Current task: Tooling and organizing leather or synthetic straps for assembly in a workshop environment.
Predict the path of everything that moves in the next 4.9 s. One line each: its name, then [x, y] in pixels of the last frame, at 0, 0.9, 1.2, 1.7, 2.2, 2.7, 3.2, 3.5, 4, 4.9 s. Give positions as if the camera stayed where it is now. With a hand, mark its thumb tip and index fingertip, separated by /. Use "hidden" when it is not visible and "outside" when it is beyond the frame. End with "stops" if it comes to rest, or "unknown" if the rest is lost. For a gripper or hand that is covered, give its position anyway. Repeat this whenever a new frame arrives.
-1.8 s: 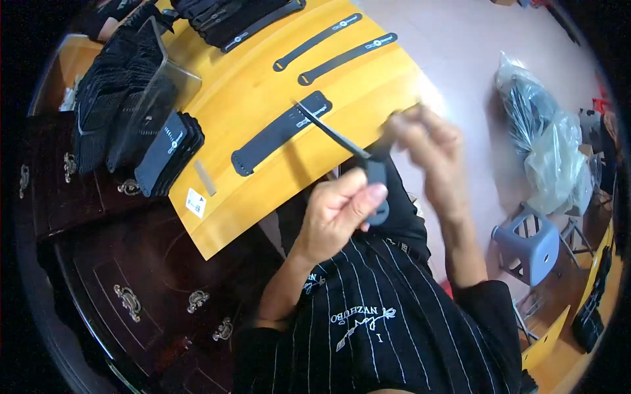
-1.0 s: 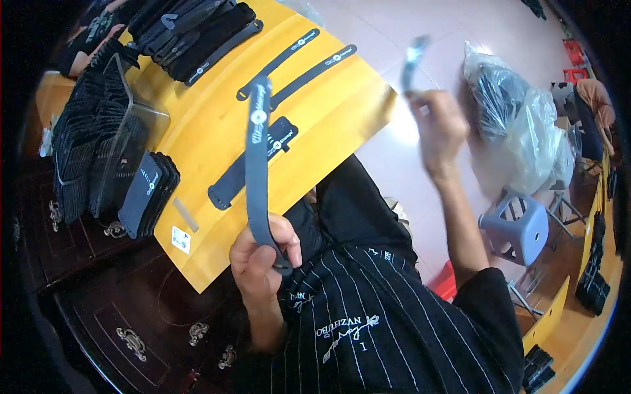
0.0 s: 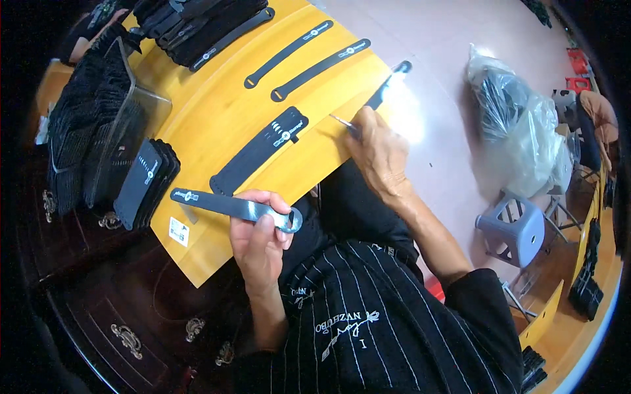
stack of narrow black straps: [237, 207] [235, 207] [234, 215] [263, 248] [283, 253] [273, 274] [252, 235] [259, 243] [265, 249] [286, 248]
narrow black strap with logo: [378, 98] [368, 107] stops
small purple-handled metal pick tool: [347, 125] [303, 198] [302, 198] [301, 201] [299, 199] [362, 118] [315, 202] [317, 201] [319, 200] [317, 195]
left hand: [265, 217]/[260, 193] [258, 196]/[267, 174] [261, 204]/[264, 178] [292, 214]/[280, 205] [296, 219]/[287, 210] [325, 233]/[324, 225] [283, 209]/[272, 198] [294, 208]/[282, 198] [297, 205]/[282, 198] [292, 213]/[293, 203]
right hand: [350, 134]/[363, 124] [317, 206]/[312, 193] [318, 204]/[313, 194] [315, 204]/[307, 196] [312, 204]/[307, 193] [373, 131]/[360, 133] [326, 211]/[317, 200] [331, 210]/[322, 199] [332, 208]/[317, 197] [331, 202]/[319, 191]

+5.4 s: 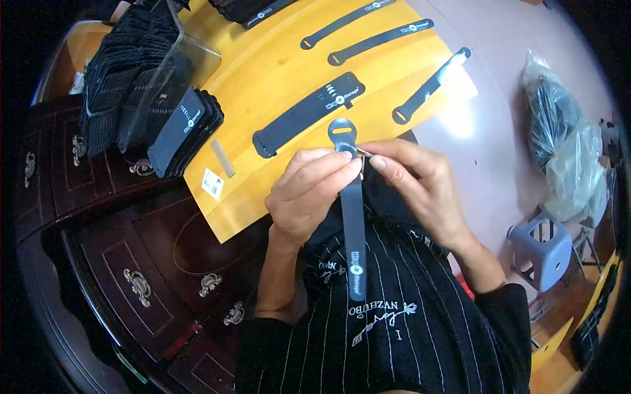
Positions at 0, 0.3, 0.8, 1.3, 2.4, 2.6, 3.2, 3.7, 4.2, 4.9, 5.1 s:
stack of narrow black straps: [352, 212] [349, 209] [352, 210] [356, 217] [259, 155] [253, 176] [242, 163] [265, 132] [435, 155] [316, 195] [309, 257]
narrow black strap with logo: hidden hidden hidden hidden hidden hidden hidden hidden [459, 119] hidden outside
small purple-handled metal pick tool: [367, 154] [362, 152] [361, 150] [358, 153] hidden hidden [352, 144] [367, 156] [513, 62] hidden hidden
left hand: [351, 176]/[356, 162] [347, 176]/[351, 163] [349, 180]/[354, 165] [349, 189]/[357, 178] [344, 146]/[343, 154] [337, 155]/[336, 160] [295, 173]/[309, 187] [325, 168]/[332, 170] [430, 223]/[399, 245] [343, 312]/[326, 309] [342, 297]/[317, 295]
right hand: [376, 163]/[365, 142] [376, 155]/[366, 140] [372, 154]/[357, 153] [368, 155]/[366, 157] [361, 159]/[355, 145] [353, 161]/[347, 149] [327, 199]/[312, 136] [328, 174]/[326, 155] [477, 63]/[466, 67] unknown

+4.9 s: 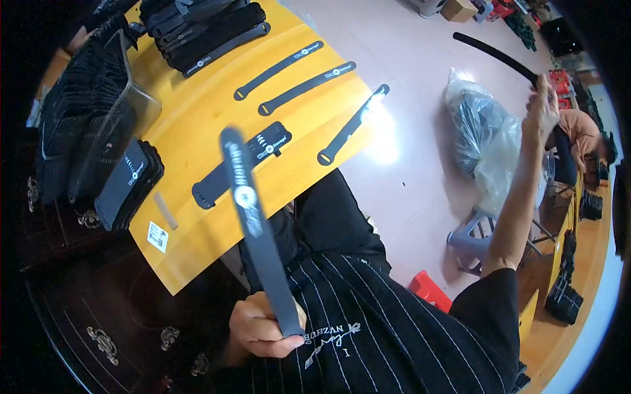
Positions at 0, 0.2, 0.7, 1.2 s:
stack of narrow black straps: [259, 241] [262, 297] [278, 259] [285, 236]
narrow black strap with logo: [505, 58] [432, 24] [328, 18] [269, 42]
small purple-handled metal pick tool: [477, 50] [484, 43] [349, 18] [241, 67]
left hand: [304, 339]/[288, 339] [299, 327]/[277, 329] [288, 311]/[280, 301] [252, 273]/[252, 263]
right hand: [541, 77]/[537, 80] [468, 30]/[466, 32] [334, 17]/[342, 12] [239, 71]/[248, 61]

